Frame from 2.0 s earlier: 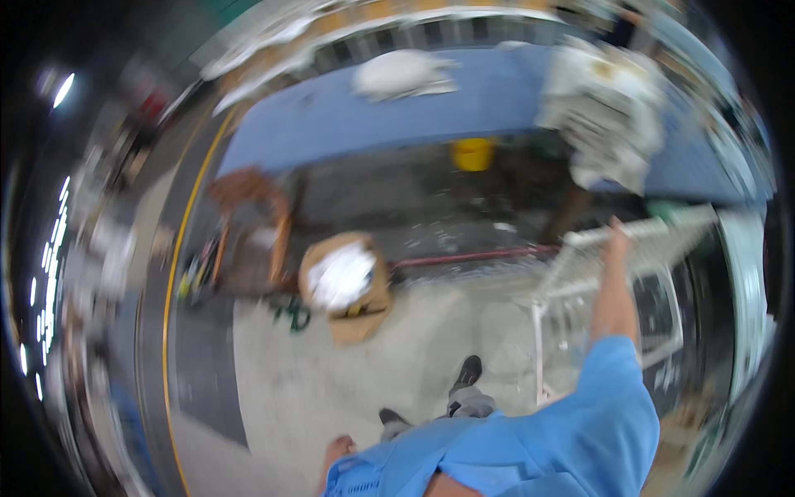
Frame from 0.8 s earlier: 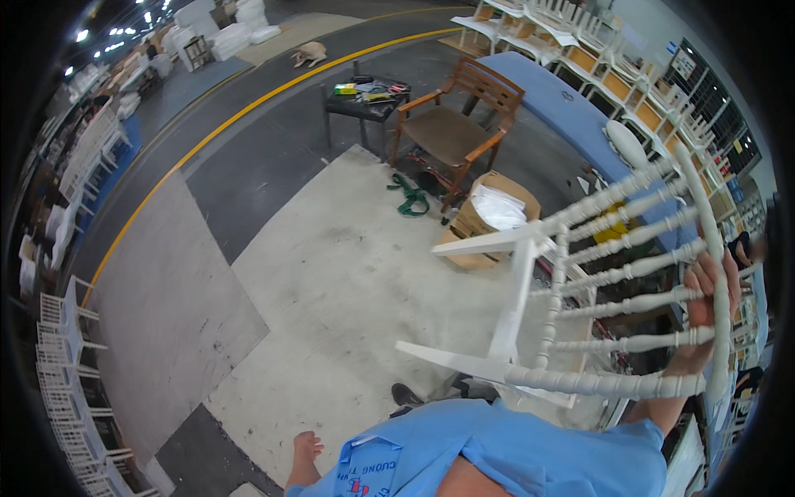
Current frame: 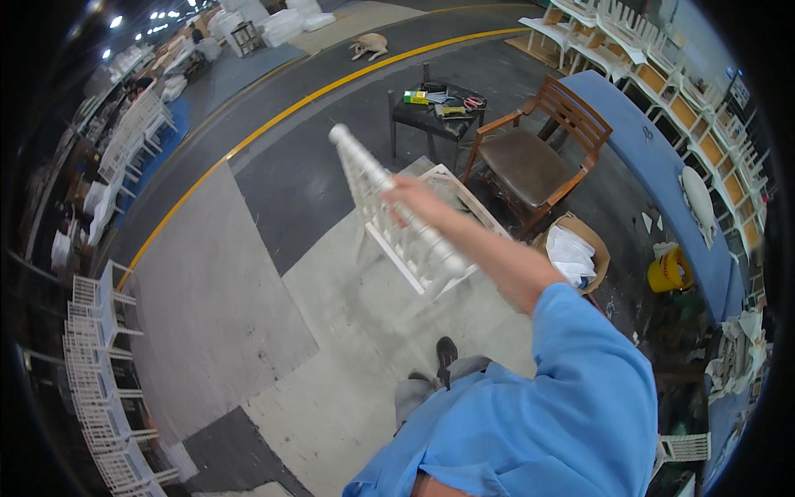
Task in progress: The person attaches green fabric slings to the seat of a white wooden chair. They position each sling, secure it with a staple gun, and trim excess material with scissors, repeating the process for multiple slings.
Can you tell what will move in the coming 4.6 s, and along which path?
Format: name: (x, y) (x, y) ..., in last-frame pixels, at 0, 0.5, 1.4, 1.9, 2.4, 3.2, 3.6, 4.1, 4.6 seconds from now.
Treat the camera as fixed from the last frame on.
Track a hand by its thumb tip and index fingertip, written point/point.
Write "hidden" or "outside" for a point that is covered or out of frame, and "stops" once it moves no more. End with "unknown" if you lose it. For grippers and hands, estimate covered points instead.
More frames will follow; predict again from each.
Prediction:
white wooden spindle-back chair frame: (416, 236) (370, 263) (377, 265) (378, 259) (379, 251) (407, 253) (420, 244) (424, 240) (410, 235)
left hand: (374, 447)/(372, 446) (341, 315)/(333, 308) (349, 315)/(329, 321) (364, 361)/(361, 381) (537, 209)/(541, 209) (479, 228)/(465, 234) stops
right hand: (380, 195)/(379, 194) (326, 272)/(328, 257) (509, 237)/(515, 234) (485, 195)/(486, 191) (473, 159)/(470, 161) (485, 216)/(484, 220) (492, 204)/(490, 209) (485, 202)/(479, 209) (473, 214)/(466, 216)

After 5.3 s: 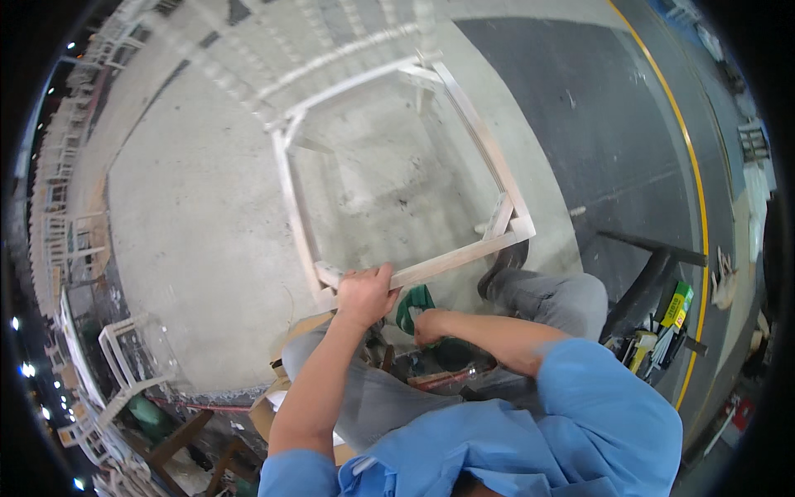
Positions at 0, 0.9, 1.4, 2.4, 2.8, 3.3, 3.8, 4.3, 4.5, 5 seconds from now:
white wooden spindle-back chair frame: (366, 112) (351, 151) stops
green webbing strap: (415, 308) (514, 354) outside (442, 310) (435, 327) (407, 409) (386, 396) (396, 367) (410, 370) (434, 354)
left hand: (396, 289)/(389, 270) (481, 356)/(478, 317) (452, 340)/(474, 324) (367, 323)/(367, 305) (438, 376)/(412, 364) (368, 351)/(402, 333) (340, 358)/(386, 349) (358, 342)/(395, 324) (391, 356)/(427, 333) (434, 352)/(463, 329)
right hand: (420, 344)/(425, 338) outside unknown

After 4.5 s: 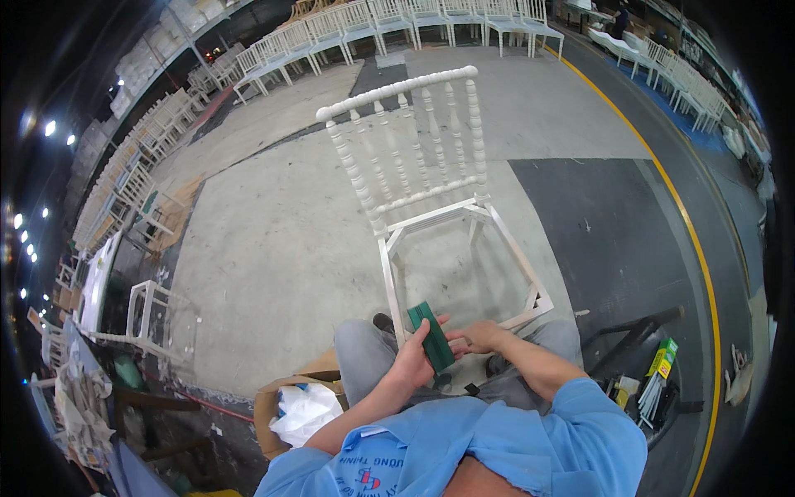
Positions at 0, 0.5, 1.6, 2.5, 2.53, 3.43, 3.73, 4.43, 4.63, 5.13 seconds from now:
green webbing strap: (431, 338) (450, 323) (439, 338) (433, 310) (433, 308) (431, 308) (425, 315) (429, 313) (433, 310) (435, 309)
yellow pneumatic staple gun: (624, 391) (624, 391) (624, 391) (624, 391) (624, 391) (624, 391) (624, 391) (624, 382) (618, 309) (411, 234)
left hand: (423, 319)/(447, 318) (450, 315)/(470, 315) (423, 323)/(417, 313) (408, 265)/(398, 252) (409, 263)/(399, 250) (411, 257)/(401, 241) (407, 252)/(401, 237) (405, 253)/(401, 238) (407, 253)/(402, 238) (412, 259)/(405, 240)
right hand: (461, 355)/(466, 342) (461, 296)/(453, 301) (440, 315)/(436, 308) (416, 246)/(416, 247) (414, 245)/(415, 245) (406, 239)/(409, 237) (482, 273)/(482, 272) (621, 393)/(632, 384) (611, 327)/(619, 314) (412, 237)/(420, 241)

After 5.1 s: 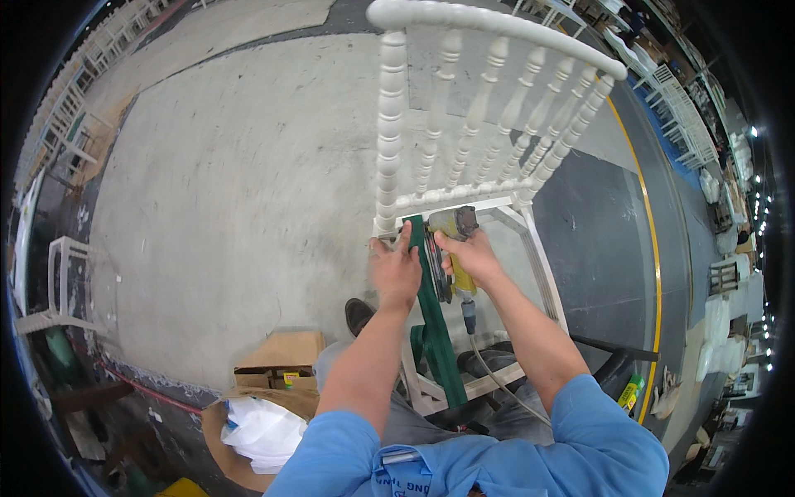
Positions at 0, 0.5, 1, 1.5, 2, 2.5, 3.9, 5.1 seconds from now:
green webbing strap: (435, 321) (438, 321) (439, 322) (438, 320) (440, 324) (439, 316) (453, 299) (433, 290)
yellow pneumatic staple gun: (457, 248) (444, 239) (441, 241) (438, 241) (433, 245) (445, 241) (593, 421) (599, 420)
left hand: (413, 250)/(408, 222) (414, 252)/(409, 224) (413, 253)/(408, 224) (409, 248)/(407, 228) (409, 250)/(405, 231) (408, 249)/(405, 230) (432, 291)/(413, 277) (452, 380)/(448, 382)
right hand: (436, 234)/(440, 238) (426, 226)/(432, 233) (423, 228)/(430, 235) (418, 228)/(425, 238) (415, 232)/(423, 241) (425, 230)/(432, 238) (603, 418)/(606, 421) (443, 373)/(449, 369)

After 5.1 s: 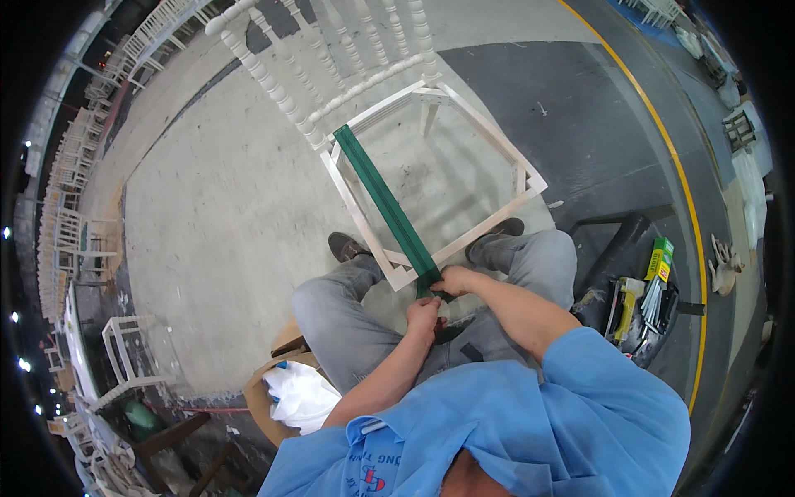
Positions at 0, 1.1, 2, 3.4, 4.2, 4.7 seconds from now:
green webbing strap: (395, 217) (391, 206) (375, 263) (378, 224) (407, 200) (413, 192)
yellow pneumatic staple gun: (626, 302) (626, 302) (626, 302) (626, 302) (606, 260) (461, 250)
left hand: (439, 294)/(438, 299) (426, 263)/(439, 264) (392, 261)/(397, 264) (411, 240)/(415, 240) (424, 248)/(420, 241) (429, 232)/(433, 225)
right hand: (429, 291)/(440, 286) (425, 261)/(421, 271) (421, 276)/(419, 283) (584, 266)/(586, 267) (592, 269)/(600, 256) (438, 251)/(448, 248)

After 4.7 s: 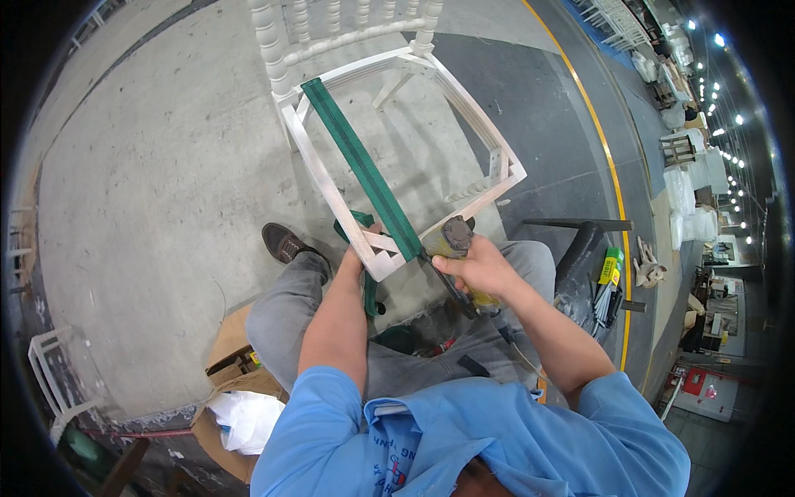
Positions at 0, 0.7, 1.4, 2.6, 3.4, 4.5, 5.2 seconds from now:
green webbing strap: (370, 180) (369, 177) (355, 175) (372, 185) (374, 185) (380, 211) (400, 208)
yellow pneumatic staple gun: (462, 261) (443, 270) (542, 284) (458, 255) (462, 265) (578, 316) (578, 316)
red-handled scissors: (583, 358) (583, 358) (583, 358) hidden hidden (588, 350) (617, 322)
left hand: (391, 228)/(392, 220) (391, 230)/(388, 215) (407, 270)/(384, 248) (390, 211)/(400, 217) (391, 211)/(401, 219) (384, 254)/(377, 249) (387, 237)/(398, 246)
right hand: (435, 261)/(439, 255) (421, 273)/(428, 263) (523, 273)/(521, 265) (431, 257)/(438, 254) (443, 263)/(446, 259) (577, 328)/(579, 331) (602, 314)/(610, 305)

